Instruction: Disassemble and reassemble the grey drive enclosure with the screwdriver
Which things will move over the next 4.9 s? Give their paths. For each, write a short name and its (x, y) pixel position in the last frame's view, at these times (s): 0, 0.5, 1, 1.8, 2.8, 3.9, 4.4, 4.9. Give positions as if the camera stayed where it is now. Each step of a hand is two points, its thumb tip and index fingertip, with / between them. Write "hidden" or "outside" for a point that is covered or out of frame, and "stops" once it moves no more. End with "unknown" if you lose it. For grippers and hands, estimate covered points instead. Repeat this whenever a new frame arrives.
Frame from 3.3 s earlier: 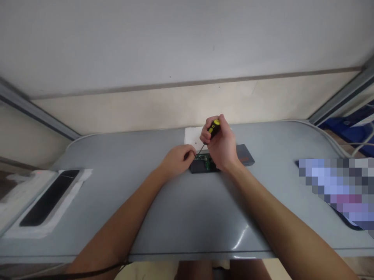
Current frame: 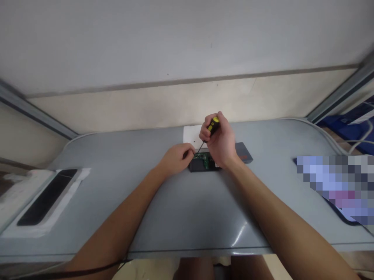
black and yellow screwdriver: (212, 128) (213, 128) (216, 127) (233, 121) (232, 121) (230, 127) (234, 138) (227, 138)
green circuit board: (206, 160) (206, 160) (206, 160) (206, 160) (206, 159) (223, 185) stops
flat dark enclosure base plate: (205, 163) (205, 163) (205, 163) (203, 163) (204, 161) (200, 155) (201, 160) (198, 159)
grey enclosure cover: (241, 153) (241, 153) (241, 153) (241, 153) (241, 153) (233, 155) (235, 159) (226, 156)
left hand: (191, 152)/(195, 156) (191, 153)/(195, 157) (195, 153)/(197, 153) (196, 145)/(198, 145) (211, 169)/(212, 148) (225, 183)/(224, 170) (189, 155)/(193, 155) (186, 155)/(191, 156)
right hand: (223, 105)/(211, 126) (222, 107)/(211, 126) (228, 104)/(218, 124) (243, 98)/(227, 116) (236, 100)/(230, 116) (222, 126)/(225, 135) (223, 147)/(227, 144) (216, 145)/(221, 142)

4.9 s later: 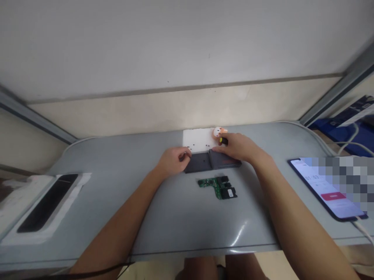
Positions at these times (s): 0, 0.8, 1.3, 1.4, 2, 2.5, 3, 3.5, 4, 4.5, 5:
black and yellow screwdriver: (225, 141) (225, 141) (226, 140) (227, 141) (229, 140) (229, 141) (229, 140) (229, 141) (229, 141) (238, 134) (233, 192)
left hand: (186, 158)/(190, 159) (185, 154)/(190, 157) (186, 154)/(190, 157) (186, 154)/(190, 156) (187, 157)/(190, 160) (188, 159)/(192, 161) (187, 159)/(191, 161) (186, 154)/(191, 151) (186, 157)/(191, 154) (183, 149)/(186, 148) (180, 162)/(180, 166)
right hand: (214, 148)/(219, 145) (215, 149)/(223, 146) (216, 149)/(223, 146) (217, 149)/(223, 146) (219, 149)/(224, 145) (219, 149)/(225, 146) (219, 149)/(224, 146) (219, 150)/(224, 146) (220, 148)/(224, 145) (223, 137)/(224, 138) (226, 201)/(224, 195)

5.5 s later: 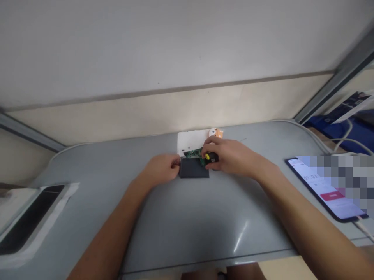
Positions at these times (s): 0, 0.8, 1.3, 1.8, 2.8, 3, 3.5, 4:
black and yellow screwdriver: (213, 157) (209, 165) (212, 163) (224, 155) (224, 139) (226, 138) (237, 136) (233, 140)
green circuit board: (202, 156) (196, 164) (197, 165) (198, 166) stops
left hand: (175, 167)/(176, 171) (176, 167)/(175, 168) (176, 156)/(179, 155) (203, 176)/(205, 156) (204, 174)/(206, 155) (204, 174)/(206, 155) (203, 173)/(205, 156) (199, 162)/(200, 159)
right hand: (208, 165)/(203, 157) (202, 173)/(200, 165) (203, 169)/(204, 163) (216, 158)/(214, 156) (224, 128)/(224, 140) (226, 127)/(225, 138) (243, 120)/(237, 134) (236, 124)/(231, 138)

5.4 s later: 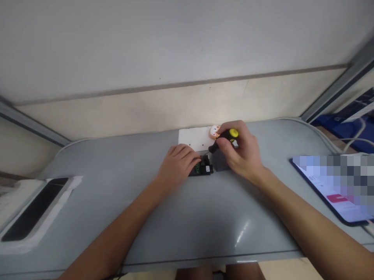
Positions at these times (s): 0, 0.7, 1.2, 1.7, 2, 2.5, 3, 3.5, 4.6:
black and yellow screwdriver: (222, 141) (220, 141) (220, 141) (218, 144) (217, 145) (217, 145) (212, 144) (211, 136) (218, 137)
left hand: (200, 159)/(199, 160) (206, 174)/(208, 156) (206, 174)/(208, 157) (206, 174)/(209, 156) (207, 173)/(209, 156) (206, 173)/(208, 157) (207, 175)/(209, 158) (208, 173)/(204, 167) (208, 171)/(205, 165)
right hand: (217, 138)/(220, 136) (214, 136)/(217, 135) (216, 134)/(218, 135) (211, 141)/(214, 141) (213, 143)/(214, 143) (211, 142)/(214, 141) (207, 140)/(208, 143) (201, 118)/(203, 128) (226, 110)/(214, 127)

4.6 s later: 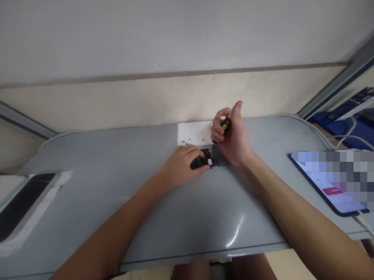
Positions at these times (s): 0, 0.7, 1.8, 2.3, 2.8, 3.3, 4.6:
right hand: (234, 101)/(218, 120) (228, 103)/(217, 117) (225, 106)/(217, 114) (225, 106)/(223, 118) (226, 105)/(223, 120) (228, 105)/(225, 122) (226, 103)/(229, 119)

